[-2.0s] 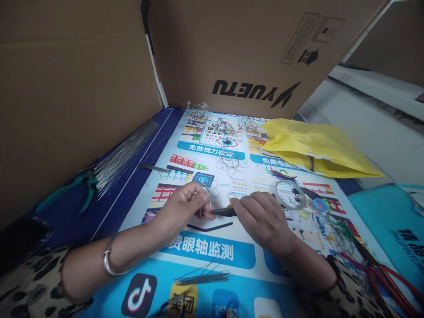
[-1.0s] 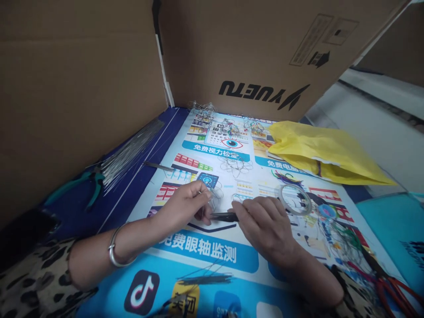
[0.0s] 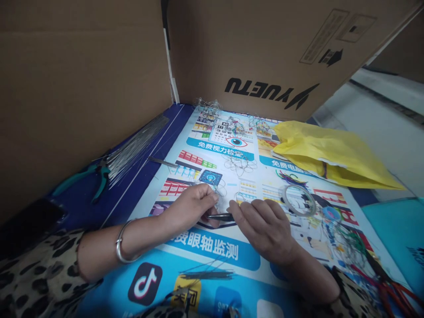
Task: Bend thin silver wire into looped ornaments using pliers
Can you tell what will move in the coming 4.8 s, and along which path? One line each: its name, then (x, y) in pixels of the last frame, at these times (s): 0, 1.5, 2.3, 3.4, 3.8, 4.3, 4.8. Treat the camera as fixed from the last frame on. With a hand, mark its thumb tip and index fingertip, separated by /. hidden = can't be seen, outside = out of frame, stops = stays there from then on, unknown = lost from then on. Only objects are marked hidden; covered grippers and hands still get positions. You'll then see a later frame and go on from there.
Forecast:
yellow-handled needle-nose pliers: (227, 217) (254, 217) (260, 219) (242, 221) (240, 228) (242, 233) (245, 226)
thin silver wire piece: (216, 203) hidden (241, 200) stops
left hand: (223, 195)/(215, 206) (215, 222)/(222, 223) (205, 260)/(212, 264) (203, 253)/(218, 252) (219, 241)/(219, 245) (223, 261)/(216, 263) (222, 236)/(225, 242)
right hand: (240, 214)/(230, 206) (260, 223)/(265, 225) (264, 224)/(273, 227) (236, 230)/(236, 234) (242, 242)/(242, 244) (244, 244)/(245, 247) (244, 236)/(243, 237)

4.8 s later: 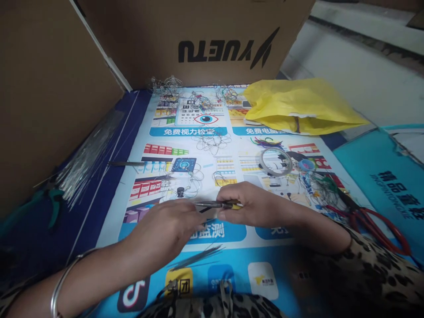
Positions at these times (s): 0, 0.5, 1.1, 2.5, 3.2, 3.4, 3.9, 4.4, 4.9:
yellow-handled needle-nose pliers: (223, 205) (214, 194) (209, 195) (207, 185) (214, 165) (206, 164) (204, 165) (203, 166) (207, 162)
thin silver wire piece: (209, 217) (207, 203) (205, 205) (196, 198) (172, 160) (181, 160) (184, 161) (184, 162) (190, 155)
left hand: (200, 222)/(206, 226) (196, 211)/(205, 202) (190, 210)/(197, 206) (196, 193)/(192, 199) (179, 150)/(175, 159) (179, 144)/(175, 153) (181, 149)/(179, 158) (183, 150)/(180, 160) (183, 150)/(184, 154)
right hand: (222, 214)/(222, 216) (216, 209)/(215, 210) (208, 205)/(212, 209) (194, 204)/(201, 202) (212, 166)/(213, 165) (212, 162)/(209, 159) (210, 162)/(206, 158) (211, 161)/(206, 158) (205, 166)/(208, 166)

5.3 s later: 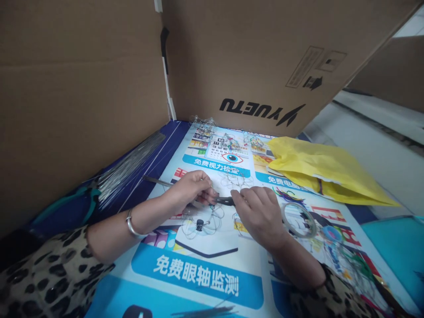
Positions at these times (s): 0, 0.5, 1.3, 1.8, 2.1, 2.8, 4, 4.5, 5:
yellow-handled needle-nose pliers: (228, 201) (224, 204) (226, 202) (233, 210) (245, 205) (244, 198) (242, 196) (241, 195) (249, 192)
thin silver wire piece: (215, 193) (214, 196) (213, 192) (223, 203) (224, 199) (238, 198) hidden hidden hidden
left hand: (213, 183)/(210, 185) (217, 189)/(213, 192) (216, 186)/(214, 189) (219, 200)/(219, 202) (218, 196)/(218, 199) (231, 201)/(234, 206) (209, 309)/(210, 311) unknown
right hand: (238, 199)/(233, 194) (233, 203)/(229, 196) (233, 202)/(234, 206) (229, 214)/(237, 215) (244, 209)/(246, 208) (256, 202)/(252, 203) (251, 200)/(248, 198) (251, 200)/(248, 198) (244, 199)/(245, 204)

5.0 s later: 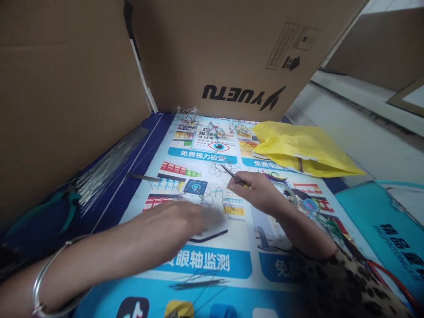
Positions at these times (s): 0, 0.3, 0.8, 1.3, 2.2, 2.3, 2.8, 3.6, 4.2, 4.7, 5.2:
yellow-handled needle-nose pliers: (235, 177) (226, 175) (226, 178) (223, 177) (230, 167) (232, 167) (232, 166) (228, 173) (225, 176) (226, 176) (227, 182)
thin silver wire piece: (213, 216) (216, 182) (217, 185) (218, 186) (216, 176) (217, 175) (217, 176) (207, 167) (210, 171) (211, 172) (214, 175)
left hand: (193, 219)/(205, 227) (199, 181)/(209, 188) (203, 182)/(206, 188) (208, 187)/(207, 190) (213, 174)/(210, 178) (214, 174)/(211, 178) (214, 174)/(210, 178) (207, 162)/(200, 167) (206, 165)/(200, 167) (207, 165)/(199, 167) (210, 172)/(205, 177)
right hand: (230, 184)/(232, 189) (220, 183)/(220, 188) (222, 192)/(222, 193) (223, 192)/(220, 192) (219, 177)/(221, 177) (220, 176)/(222, 176) (220, 175)/(222, 174) (231, 173)/(228, 172) (232, 174)/(228, 170) (233, 175)/(228, 171) (225, 185)/(228, 185)

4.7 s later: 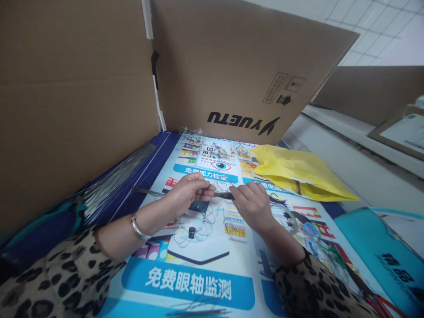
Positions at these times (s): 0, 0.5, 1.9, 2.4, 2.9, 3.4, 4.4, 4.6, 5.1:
yellow-handled needle-nose pliers: (228, 195) (229, 201) (221, 200) (225, 202) (243, 198) (232, 192) stops
thin silver wire piece: (213, 190) (217, 193) (213, 195) (216, 195) (224, 203) (226, 219) (215, 215) (215, 215) hidden
left hand: (212, 184)/(204, 185) (214, 190)/(209, 195) (217, 190)/(207, 192) (216, 192)/(216, 197) (219, 205)/(218, 210) (223, 233)/(219, 233) (226, 297)/(225, 294) (233, 290)/(232, 289) (214, 208)/(212, 207)
right hand: (235, 194)/(230, 190) (227, 203)/(230, 205) (228, 198)/(226, 196) (223, 205)/(228, 209) (238, 203)/(239, 204) (229, 196)/(230, 196) (229, 197)/(227, 197) (229, 196)/(229, 197) (224, 204)/(222, 205)

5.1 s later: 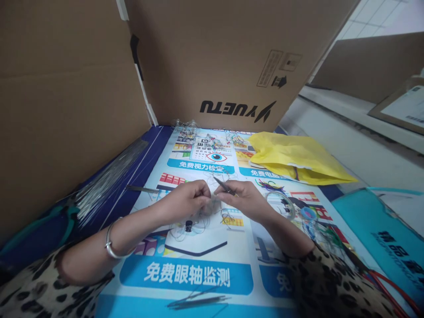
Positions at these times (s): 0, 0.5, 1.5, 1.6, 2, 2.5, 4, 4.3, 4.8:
yellow-handled needle-nose pliers: (226, 186) (229, 186) (222, 193) (221, 193) (222, 190) (224, 186) (220, 187) (225, 188) (218, 194)
thin silver wire piece: (213, 198) (215, 195) (214, 201) (214, 201) (211, 199) (210, 194) (207, 192) (199, 189) (205, 188)
left hand: (209, 200)/(206, 200) (207, 197)/(209, 201) (207, 200)/(205, 201) (206, 200)/(203, 201) (202, 193)/(206, 198) (210, 190)/(207, 192) (209, 184)/(203, 189) (205, 178)/(199, 183) (204, 178)/(199, 185)
right hand: (218, 196)/(217, 197) (220, 193)/(222, 197) (216, 205)/(219, 207) (217, 206)/(219, 206) (214, 202)/(216, 203) (212, 195)/(215, 195) (212, 194)/(214, 196) (229, 186)/(225, 187) (226, 190)/(221, 189)

